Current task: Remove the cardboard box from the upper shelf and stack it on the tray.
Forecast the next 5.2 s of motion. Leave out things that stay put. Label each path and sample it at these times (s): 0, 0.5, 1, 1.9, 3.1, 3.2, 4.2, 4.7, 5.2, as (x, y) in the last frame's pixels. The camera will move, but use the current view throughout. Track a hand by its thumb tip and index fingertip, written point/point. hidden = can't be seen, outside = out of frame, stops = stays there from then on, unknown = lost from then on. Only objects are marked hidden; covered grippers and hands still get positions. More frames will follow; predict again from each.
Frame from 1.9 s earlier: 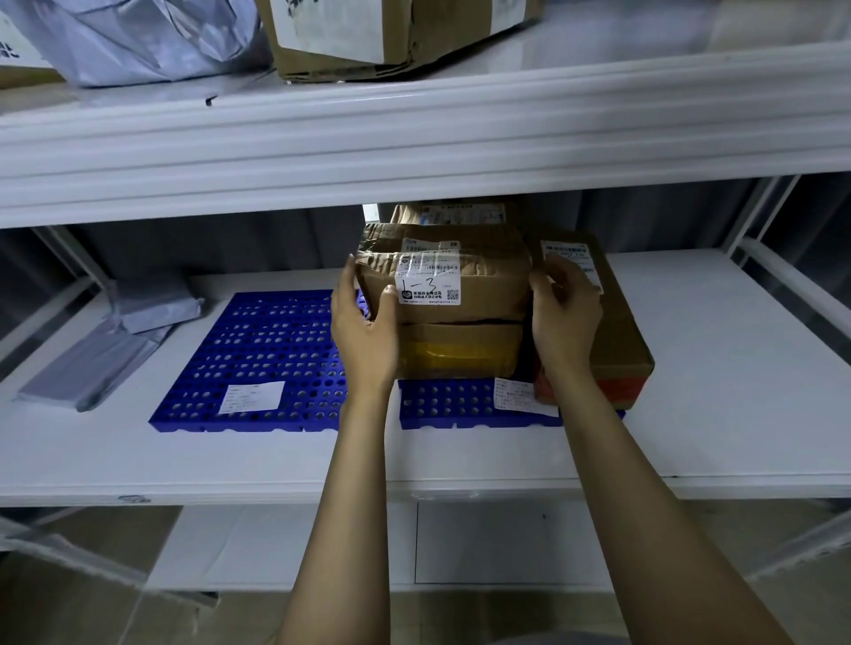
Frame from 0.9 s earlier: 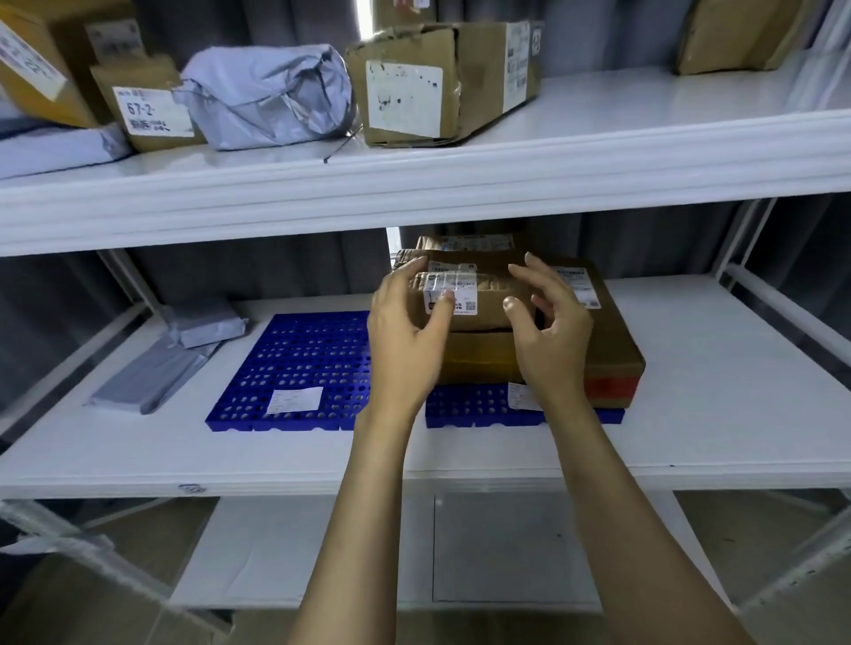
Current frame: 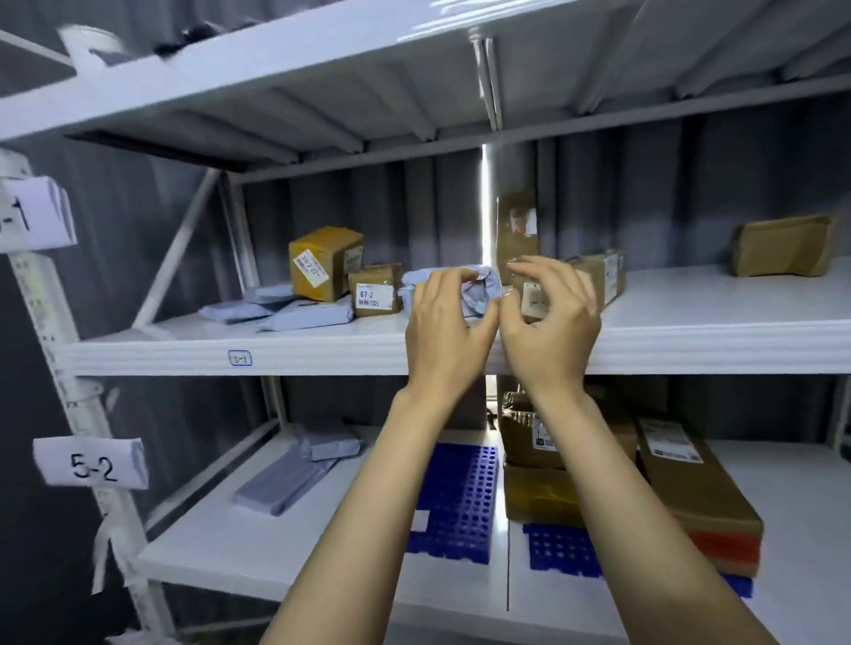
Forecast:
long cardboard box with taped seam and small red sticker: (596, 279) (596, 279) (591, 266) (627, 312) (759, 500) (749, 507) (748, 444) (738, 432) (735, 425)
left hand: (495, 295)/(479, 279) (520, 300)/(504, 277) (542, 299)/(539, 274) (542, 270)/(540, 300) (659, 501)/(645, 471) (663, 516)/(651, 489) (740, 465)/(712, 442) (713, 453)/(688, 437) (728, 457)/(686, 430)
right hand: (516, 291)/(508, 268) (531, 292)/(566, 258) (546, 302)/(606, 264) (613, 274)/(627, 297) (687, 537)/(732, 526) (694, 545)/(730, 538) (756, 456)/(737, 457) (726, 453)/(711, 446) (726, 447)/(708, 443)

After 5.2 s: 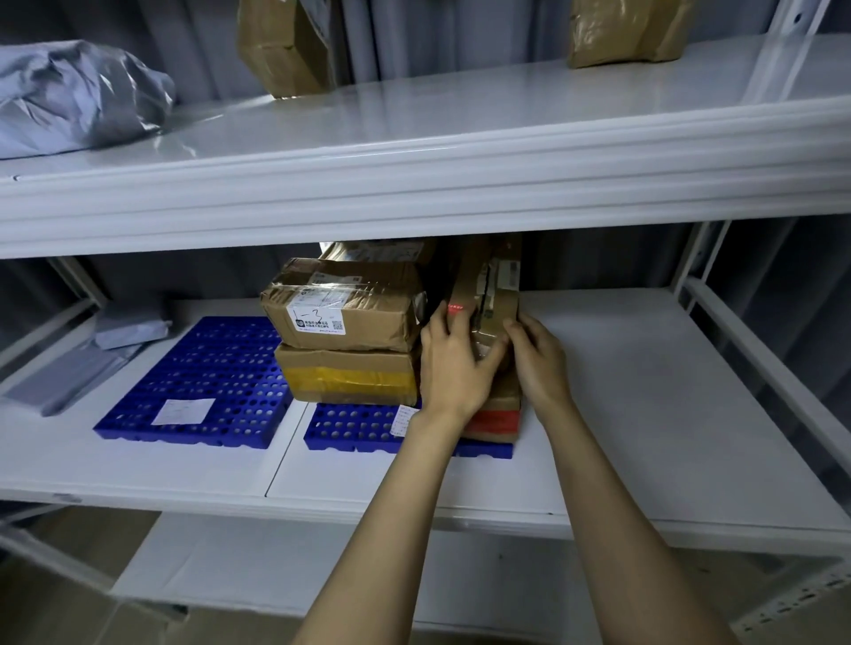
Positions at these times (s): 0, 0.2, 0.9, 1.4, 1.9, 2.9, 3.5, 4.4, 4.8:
long cardboard box with taped seam and small red sticker: (487, 301) (482, 296) (472, 289) (493, 294) (488, 301) (469, 312) (338, 320) stops
left hand: (499, 333)/(469, 300) (500, 336)/(463, 301) (488, 328)/(465, 315) (516, 343)/(494, 321) (503, 354)/(467, 313) (464, 375)/(433, 324) (238, 337)/(217, 261) outside (82, 62)/(77, 60)
right hand: (505, 320)/(500, 312) (506, 320)/(501, 305) (493, 318)/(490, 295) (519, 318)/(515, 299) (509, 317)/(502, 308) (485, 329)/(501, 305) (222, 318)/(275, 248) outside outside

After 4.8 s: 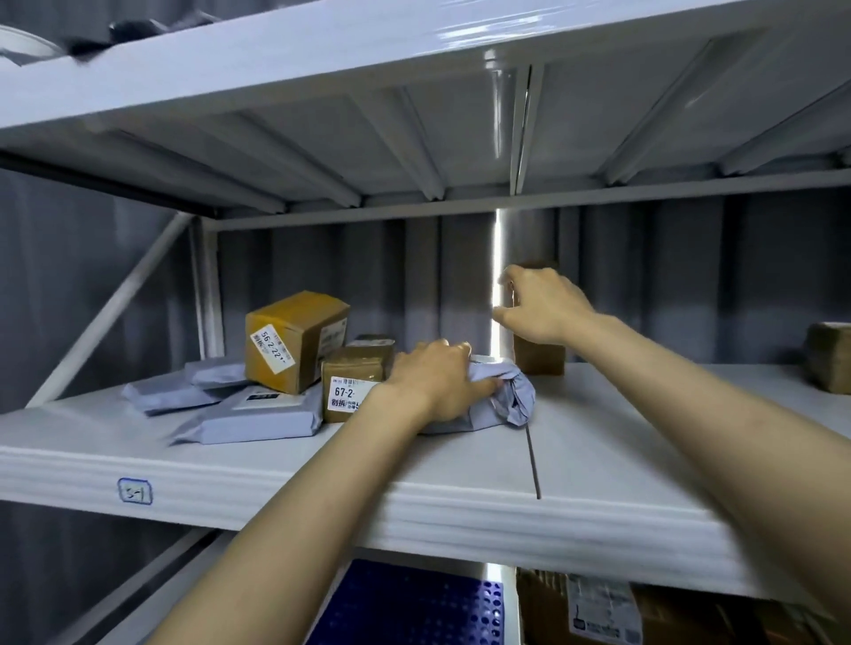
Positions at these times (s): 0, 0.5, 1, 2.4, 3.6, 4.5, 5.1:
long cardboard box labeled 67-2: (356, 376) (378, 386) (394, 298) outside outside outside outside
left hand: (498, 377)/(463, 365) (395, 352)/(362, 343) (398, 312)/(364, 282) outside outside outside outside
right hand: (491, 307)/(499, 276) (452, 329)/(461, 306) (430, 297)/(450, 284) outside outside outside/(813, 616) outside

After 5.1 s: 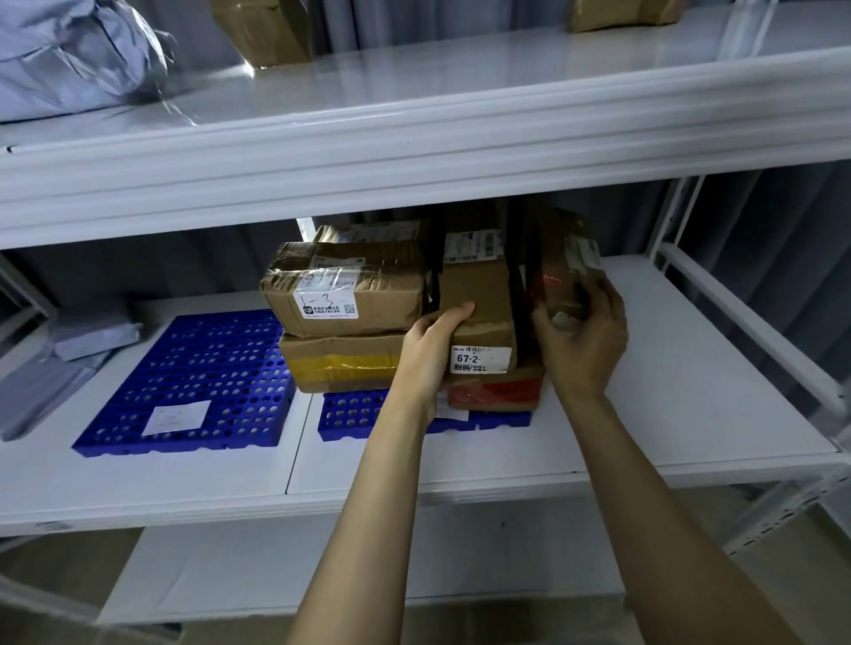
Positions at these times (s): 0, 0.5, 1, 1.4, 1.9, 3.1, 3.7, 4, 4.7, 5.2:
long cardboard box with taped seam and small red sticker: (564, 266) (533, 267) (530, 273) (524, 278) (522, 275) (529, 270) (529, 273) (528, 274) (528, 273) (528, 281)
long cardboard box labeled 67-2: (476, 293) (471, 289) (470, 276) (471, 273) (471, 272) (478, 271) (476, 274) (475, 278) (456, 300) (456, 300)
left hand: (472, 302)/(460, 313) (485, 316)/(471, 312) (484, 314)/(447, 307) (473, 312)/(450, 318) (465, 303)/(441, 335) (453, 316)/(434, 335) (454, 315)/(438, 332) (450, 335)/(439, 343) (449, 335)/(440, 315) (422, 353)/(423, 332)
right hand: (537, 300)/(577, 276) (510, 301)/(545, 271) (510, 304)/(565, 267) (551, 281)/(549, 273) (540, 285)/(542, 268) (572, 286)/(548, 280) (566, 288)/(542, 283) (558, 292)/(551, 279) (549, 289)/(549, 276) (554, 299)/(560, 284)

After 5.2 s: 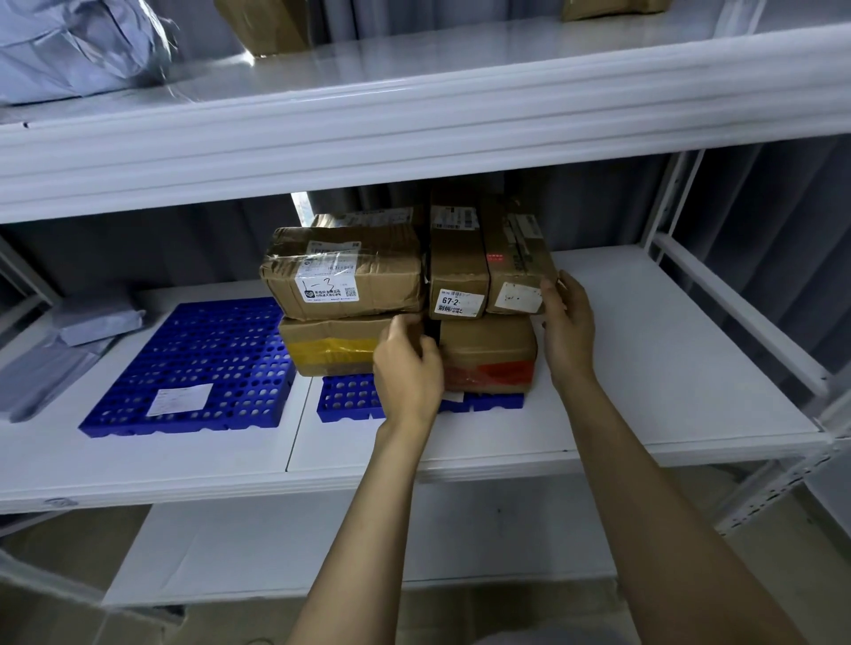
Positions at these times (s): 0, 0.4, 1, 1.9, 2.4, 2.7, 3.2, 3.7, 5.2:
cardboard box with red tape and wide white label: (265, 27) (265, 27) (265, 27) (265, 27) outside outside outside outside outside
left hand: (418, 334)/(419, 314) (400, 329)/(411, 306) (523, 89)/(553, 27) outside outside outside outside outside outside
right hand: (545, 282)/(553, 268) (521, 308)/(566, 268) (590, 74)/(609, 30) outside outside outside outside outside outside

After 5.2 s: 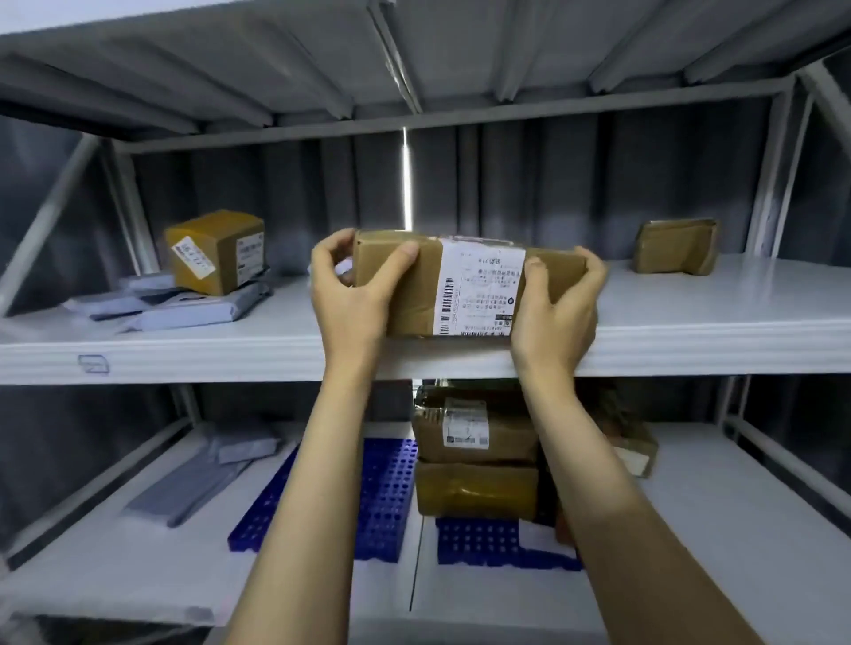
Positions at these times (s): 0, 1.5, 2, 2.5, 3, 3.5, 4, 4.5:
cardboard box with red tape and wide white label: (468, 287) (483, 515) (479, 502) (480, 508) (479, 516) (482, 515) (478, 519) (455, 486)
left hand: (412, 244)/(362, 231) (455, 521)/(410, 495) (436, 494)/(397, 467) (435, 509)/(417, 466) (437, 529)/(422, 481) (444, 531)/(424, 491) (432, 516)/(420, 507) (400, 447)/(405, 447)
right hand: (541, 255)/(574, 246) (501, 517)/(511, 494) (542, 508)/(548, 490) (532, 535)/(538, 512) (537, 537)/(541, 513) (569, 545)/(558, 524) (565, 548)/(550, 532) (553, 494)/(541, 503)

